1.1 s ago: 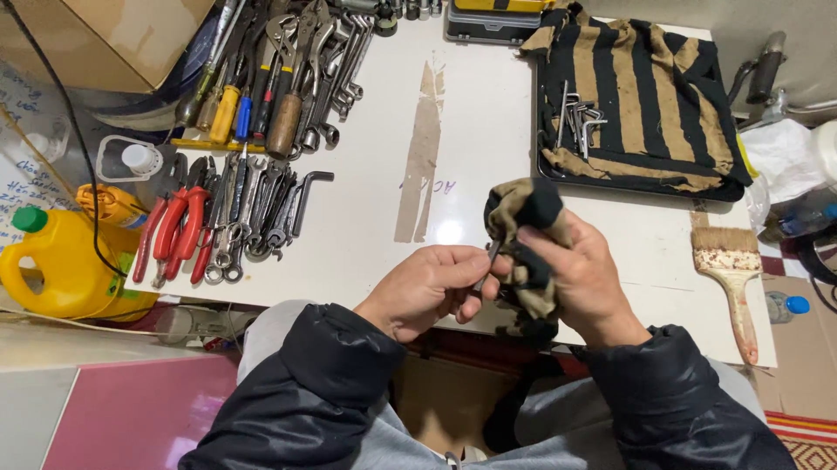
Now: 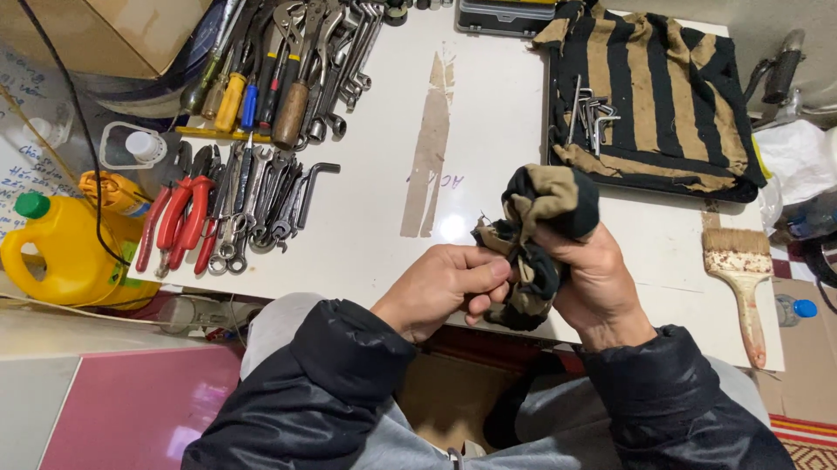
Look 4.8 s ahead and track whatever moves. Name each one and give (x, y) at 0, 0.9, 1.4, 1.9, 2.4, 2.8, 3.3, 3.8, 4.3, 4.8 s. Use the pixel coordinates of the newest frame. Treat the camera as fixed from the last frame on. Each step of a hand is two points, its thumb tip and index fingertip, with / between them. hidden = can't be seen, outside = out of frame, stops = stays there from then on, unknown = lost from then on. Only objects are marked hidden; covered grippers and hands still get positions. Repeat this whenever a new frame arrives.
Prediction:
black and tan striped rag: (536, 242) (528, 243) (522, 225) (531, 239) (550, 246) (524, 238) (560, 235) (488, 232) (484, 242) (497, 262)
large black hex key: hidden hidden (472, 202) (475, 204) (445, 191) (446, 193) (413, 192) (442, 206) (471, 221) (499, 235)
left hand: (508, 265)/(515, 274) (501, 255)/(502, 264) (471, 222)/(483, 230) (475, 223)/(485, 229) (451, 212)/(465, 213) (448, 209)/(463, 213) (420, 202)/(434, 205) (478, 235)/(487, 233) (486, 245)/(500, 247) (490, 250)/(499, 256)
right hand: (525, 226)/(537, 209) (515, 225)/(522, 192) (529, 216)/(523, 189) (545, 239)/(540, 218) (598, 258)/(583, 226) (527, 270)/(530, 231) (589, 210)/(591, 183) (514, 225)/(495, 195) (509, 218)/(490, 223) (499, 209)/(495, 223)

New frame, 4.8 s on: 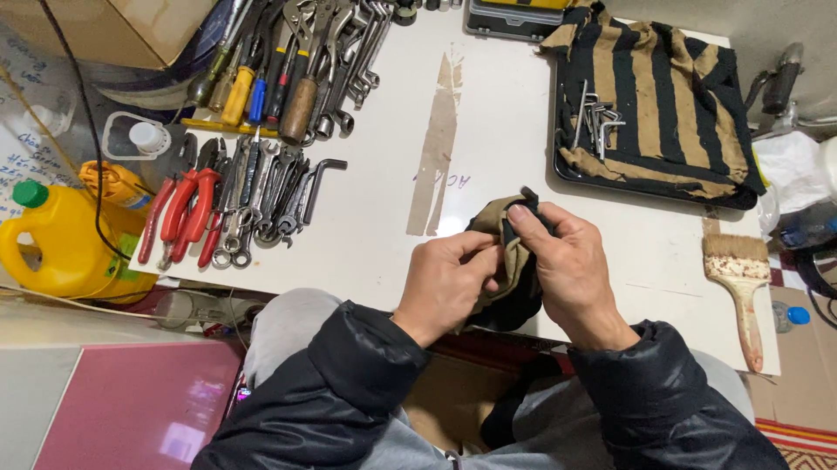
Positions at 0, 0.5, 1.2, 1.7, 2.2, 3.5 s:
black and tan striped rag: (507, 258) (517, 267) (527, 265) (521, 268) (523, 264) (529, 278)
large black hex key: (510, 232) (530, 208) (530, 209) (531, 210) (530, 206) (530, 216)
right hand: (511, 206)/(507, 220) (535, 210)/(519, 215) (525, 217)/(523, 197) (524, 221)/(535, 192) (539, 216)/(551, 200) (527, 222)/(530, 214)

